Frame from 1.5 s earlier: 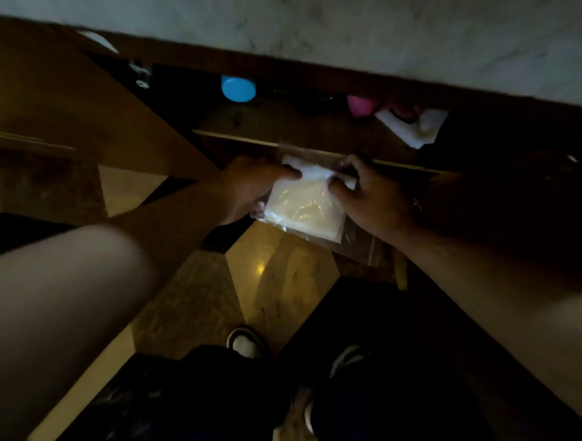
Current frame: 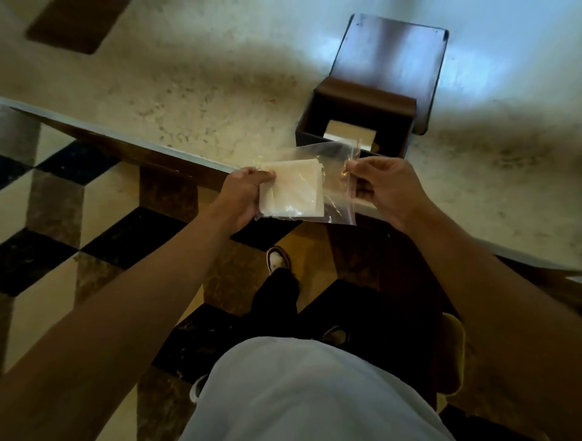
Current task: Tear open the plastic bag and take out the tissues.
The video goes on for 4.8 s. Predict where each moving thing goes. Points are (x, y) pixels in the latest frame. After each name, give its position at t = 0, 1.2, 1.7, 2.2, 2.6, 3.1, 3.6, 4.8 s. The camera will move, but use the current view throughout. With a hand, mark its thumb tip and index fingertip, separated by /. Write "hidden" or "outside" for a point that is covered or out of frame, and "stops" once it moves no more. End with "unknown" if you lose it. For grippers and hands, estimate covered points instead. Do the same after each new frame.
clear plastic zip bag: (307, 185) (279, 99) (282, 96) (285, 96) (282, 92) (283, 93) (282, 91) (297, 89)
stack of white tissues: (292, 188) (277, 110) (281, 109) (284, 110) (283, 106) (279, 105) (281, 102) (280, 99)
left hand: (277, 176)/(272, 175) (278, 73)/(276, 85) (284, 73)/(284, 84) (284, 83)/(281, 94) (281, 84)/(265, 92) (263, 87)/(248, 99) (276, 68)/(274, 88) (274, 87)/(279, 89)
right hand: (351, 164)/(343, 169) (285, 79)/(279, 76) (282, 79)/(285, 82) (286, 87)/(287, 92) (290, 83)/(293, 80) (309, 74)/(313, 71) (297, 90)/(284, 84) (317, 74)/(315, 75)

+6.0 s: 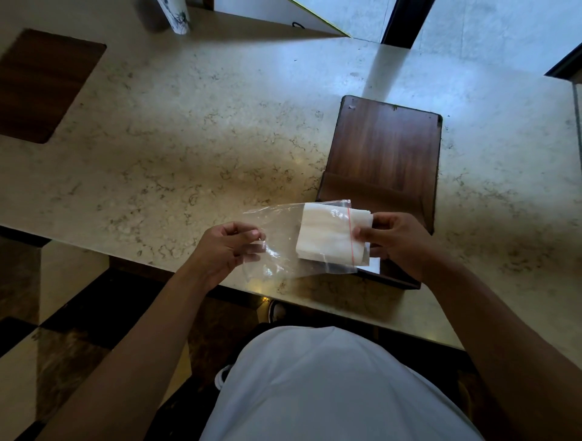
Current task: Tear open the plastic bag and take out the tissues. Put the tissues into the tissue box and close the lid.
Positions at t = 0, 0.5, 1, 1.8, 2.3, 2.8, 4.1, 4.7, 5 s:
clear plastic zip bag: (298, 239) (250, 222) (276, 225) (312, 213) stops
stack of white tissues: (333, 235) (349, 220) (342, 228) (348, 235) (370, 238) (359, 243) (359, 245) hidden hidden
dark brown tissue box: (373, 250) (373, 250) (373, 250) (373, 250) (373, 250) (373, 250) (380, 229) (378, 243) (377, 244)
left hand: (258, 236)/(258, 232) (215, 225)/(214, 222) (263, 253)/(262, 256) (327, 201)/(343, 219) (353, 228)/(351, 227) (342, 237)/(334, 238) (328, 175)/(327, 185) (310, 219)/(308, 215) (310, 220)/(312, 217)
right hand: (357, 232)/(354, 222) (370, 220)/(368, 216) (362, 229)/(360, 224) (371, 238)/(361, 229) (388, 244)/(387, 233) (378, 245)/(381, 241) (436, 209)/(434, 205) (433, 256)/(431, 250) (435, 254)/(425, 251)

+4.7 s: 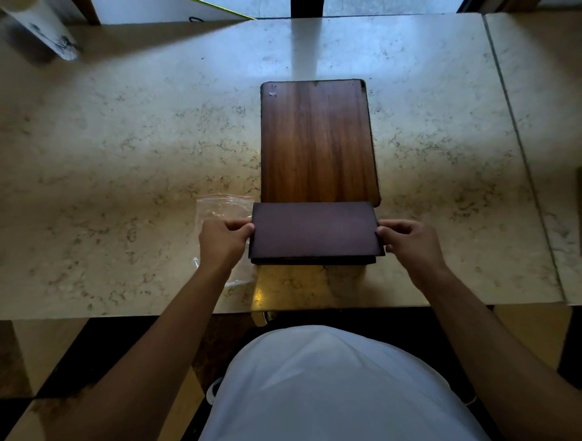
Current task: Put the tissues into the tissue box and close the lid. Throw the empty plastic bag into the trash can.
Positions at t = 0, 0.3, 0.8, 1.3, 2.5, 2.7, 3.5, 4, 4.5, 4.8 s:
dark brown tissue box: (315, 234) (315, 234) (314, 233) (314, 234) (319, 195) (315, 202) (317, 232) stops
left hand: (250, 224)/(249, 220) (251, 225)/(253, 221) (254, 226)/(258, 228) (273, 214)/(266, 230) (244, 212)/(257, 196) (234, 191)/(242, 196) (262, 237)/(256, 220) (262, 237)/(258, 219) (230, 224)/(233, 216) (196, 235)/(195, 229)
right hand: (379, 227)/(375, 222) (379, 225)/(371, 224) (378, 223)/(369, 226) (356, 215)/(358, 227) (374, 211)/(373, 188) (394, 199)/(379, 189) (376, 223)/(370, 213) (374, 224)/(370, 218) (321, 207)/(320, 184) (252, 209)/(250, 193)

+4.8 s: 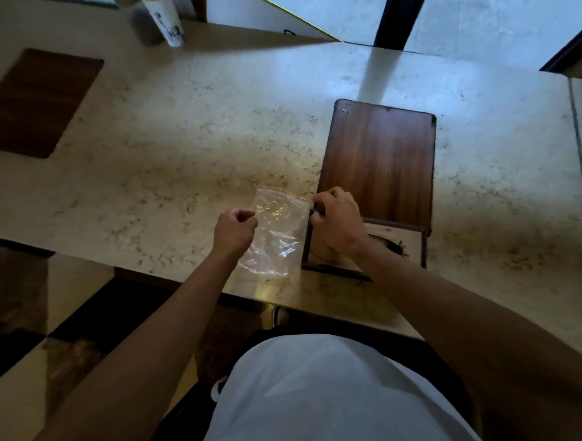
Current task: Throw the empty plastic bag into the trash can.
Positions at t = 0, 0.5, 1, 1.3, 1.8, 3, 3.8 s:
clear plastic zip bag: (276, 234) (267, 237) (235, 227) (233, 213) (334, 222) outside outside
left hand: (253, 221)/(251, 216) (252, 234)/(245, 235) (226, 220)/(226, 222) (217, 202)/(223, 197) (305, 206)/(312, 210) outside (505, 423)/(506, 428)
right hand: (311, 210)/(311, 195) (294, 210)/(297, 199) (279, 195)/(284, 198) (268, 195)/(262, 209) (370, 217)/(361, 209) outside outside

